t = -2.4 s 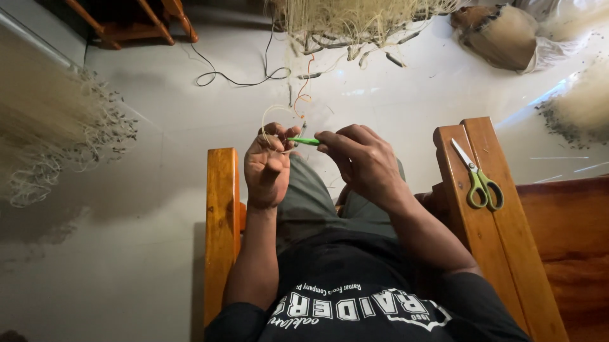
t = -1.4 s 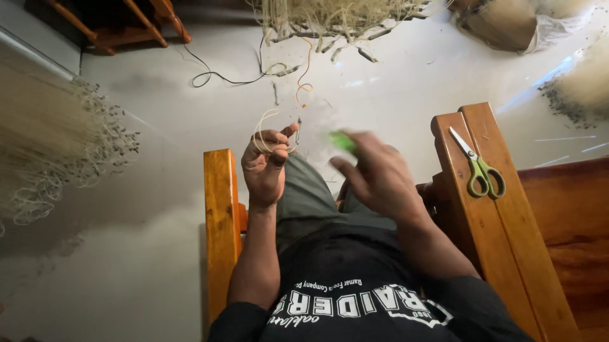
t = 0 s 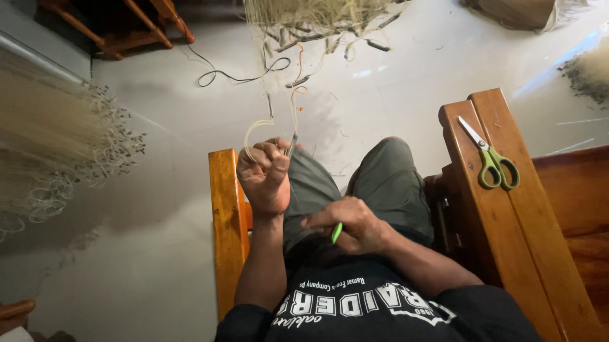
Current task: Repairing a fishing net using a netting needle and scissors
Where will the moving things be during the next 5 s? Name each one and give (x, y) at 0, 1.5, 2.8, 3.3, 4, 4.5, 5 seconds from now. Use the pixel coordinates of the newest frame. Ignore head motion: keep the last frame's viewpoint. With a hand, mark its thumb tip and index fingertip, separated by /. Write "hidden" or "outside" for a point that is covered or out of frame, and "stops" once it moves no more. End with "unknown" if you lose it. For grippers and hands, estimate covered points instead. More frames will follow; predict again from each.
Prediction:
green netting needle: (337, 232) (301, 128) (393, 131) (345, 203) (322, 173) (307, 135) (445, 206)
fishing net with sinker line: (285, 146) (272, 140) (296, 126) (296, 128) (293, 126) (297, 118) (318, 122)
left hand: (290, 159)/(269, 170) (250, 137)/(252, 143) (277, 127)/(280, 135) (290, 130)/(278, 143) (272, 125)/(274, 135) (290, 132)/(291, 136) (317, 129)/(316, 133)
right hand: (316, 227)/(302, 224) (303, 124)/(305, 120) (386, 151)/(389, 125) (336, 210)/(329, 200) (339, 177)/(321, 151) (310, 145)/(318, 111) (410, 192)/(411, 192)

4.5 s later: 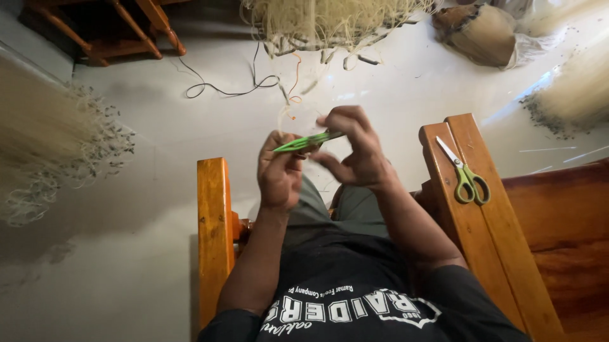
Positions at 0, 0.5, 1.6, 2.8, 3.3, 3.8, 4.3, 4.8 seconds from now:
green netting needle: (306, 143) (433, 211) (340, 205) (398, 162) (355, 195) (372, 176) (540, 228) (320, 175)
fishing net with sinker line: (295, 128) (316, 132) (312, 134) (326, 132) (323, 139) (320, 128) (309, 126) (325, 126)
left hand: (287, 141)/(288, 145) (315, 138)/(313, 143) (311, 143)/(295, 144) (315, 135)/(318, 141) (326, 143)/(310, 156) (336, 151)/(313, 148) (319, 149)/(305, 144) (333, 186)/(323, 145)
right hand: (309, 153)/(318, 121) (401, 198)/(403, 198) (355, 220)/(330, 188) (386, 179)/(385, 172) (338, 199)/(331, 193) (360, 185)/(343, 178) (556, 256)/(553, 216) (332, 186)/(331, 159)

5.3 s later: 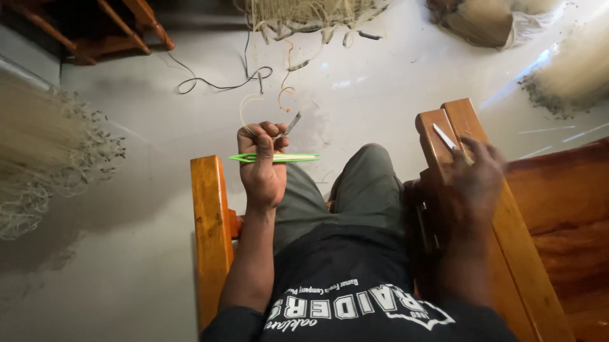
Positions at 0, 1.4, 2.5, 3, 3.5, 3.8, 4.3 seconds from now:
green netting needle: (274, 158) (300, 164) (307, 170) (340, 154) (334, 116) (310, 140) (312, 144)
green-handled scissors: (455, 150) (382, 134) (384, 129) (458, 116) (520, 107) (517, 88) (495, 83)
fishing net with sinker line: (285, 130) (319, 140) (325, 145) (353, 133) (335, 101) (316, 122) (312, 125)
left hand: (264, 138)/(262, 135) (300, 139)/(295, 136) (307, 143)/(306, 140) (326, 116)/(338, 114) (319, 81)/(330, 80) (294, 112)/(302, 116) (282, 119)/(302, 125)
right hand: (451, 153)/(453, 139) (397, 145)/(386, 120) (387, 136)/(381, 110) (396, 131)/(424, 111) (454, 118)/(485, 100) (464, 96)/(491, 81) (444, 94)/(468, 79)

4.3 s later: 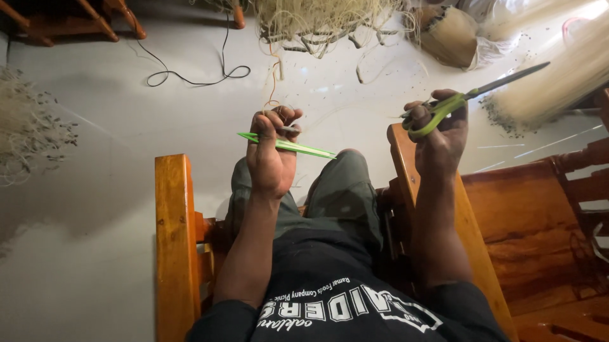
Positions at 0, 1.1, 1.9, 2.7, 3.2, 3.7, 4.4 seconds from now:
green netting needle: (287, 146) (275, 153) (286, 161) (287, 166) (282, 167) stops
green-handled scissors: (462, 99) (414, 86) (350, 171) (344, 166) (351, 174) (348, 172) (346, 170)
fishing net with sinker line: (288, 127) (268, 136) (288, 145) (287, 148) (283, 148) stops
left hand: (258, 119)/(278, 126) (235, 132)/(251, 135) (267, 133)/(270, 133) (271, 139)/(272, 138) (262, 139)/(265, 140) (269, 143)/(271, 142) (268, 145)/(272, 143)
right hand: (417, 105)/(438, 93) (376, 105)/(394, 85) (358, 197)/(339, 177) (347, 191)/(330, 172) (359, 199)/(344, 186) (357, 197)/(340, 184) (354, 195)/(337, 181)

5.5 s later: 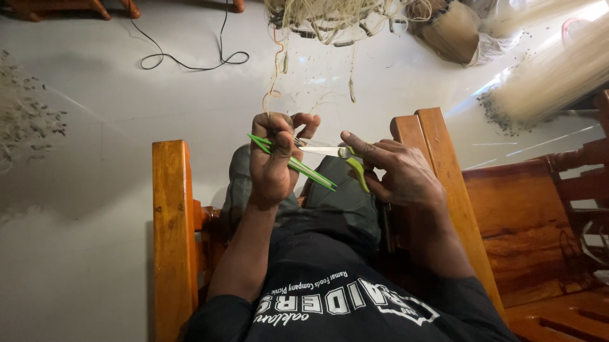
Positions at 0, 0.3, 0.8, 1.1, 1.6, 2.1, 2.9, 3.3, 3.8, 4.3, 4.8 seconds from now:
green netting needle: (293, 162) (293, 163) (286, 158) (288, 159) (286, 161) (286, 163) (289, 165) (295, 166) (305, 176) (311, 180) (314, 183)
green-handled scissors: (344, 152) (344, 153) (358, 144) (345, 138) (341, 141) (343, 140) (341, 129) (341, 122) (340, 121) (343, 123) (345, 124)
fishing net with sinker line: (295, 138) (295, 138) (285, 134) (290, 135) (288, 136) (288, 137) (288, 133) (291, 138) (304, 142) (312, 146) (315, 149)
left hand: (285, 134)/(285, 127) (287, 135)/(286, 128) (270, 129)/(273, 125) (278, 137)/(278, 129) (271, 139)/(274, 133) (272, 141)/(275, 135) (267, 127)/(274, 124) (272, 122)/(279, 118) (287, 127)/(295, 125) (296, 131)/(303, 129) (305, 136)/(309, 130)
right hand: (356, 176)/(345, 136) (356, 176)/(343, 136) (352, 172)/(348, 129) (349, 166)/(341, 121) (345, 167)/(336, 123) (350, 166)/(339, 125) (349, 146)/(339, 107) (344, 139)/(340, 102) (353, 132)/(338, 99) (357, 130)/(341, 100) (361, 129)/(345, 103)

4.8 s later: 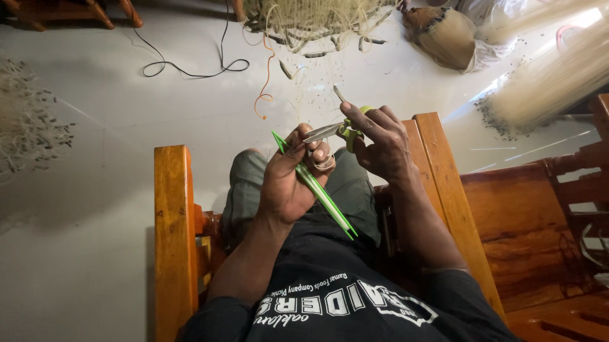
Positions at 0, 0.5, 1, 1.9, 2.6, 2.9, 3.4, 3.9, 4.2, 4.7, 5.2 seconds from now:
green netting needle: (314, 185) (315, 187) (317, 188) (303, 180) (210, 166) (194, 170) (297, 151) (363, 123) (386, 114) (413, 119) (469, 97)
green-handled scissors: (344, 127) (348, 125) (349, 127) (380, 118) (420, 147) (419, 146) (427, 150) (427, 150) (427, 150) (427, 150) hidden
fishing net with sinker line: (315, 152) (317, 153) (319, 155) (300, 151) (186, 134) (172, 140) (297, 128) (308, 108) (319, 119) (365, 125) (314, 129)
left hand: (305, 139)/(309, 134) (303, 141)/(309, 138) (304, 138)/(313, 138) (280, 134)/(288, 134) (154, 125)/(157, 115) (137, 128)/(139, 125) (281, 124)/(285, 124) (320, 114)/(310, 104) (341, 142)/(319, 111) (394, 155)/(369, 120) (346, 142)/(313, 121)
right hand: (359, 133)/(344, 107) (363, 128)/(350, 100) (362, 126)/(350, 103) (366, 123)/(380, 94) (426, 161)/(425, 148) (431, 153)/(430, 140) (312, 156)/(306, 142) (357, 125)/(361, 120) (384, 117)/(390, 110) (417, 117)/(425, 109) (479, 95)/(476, 87)

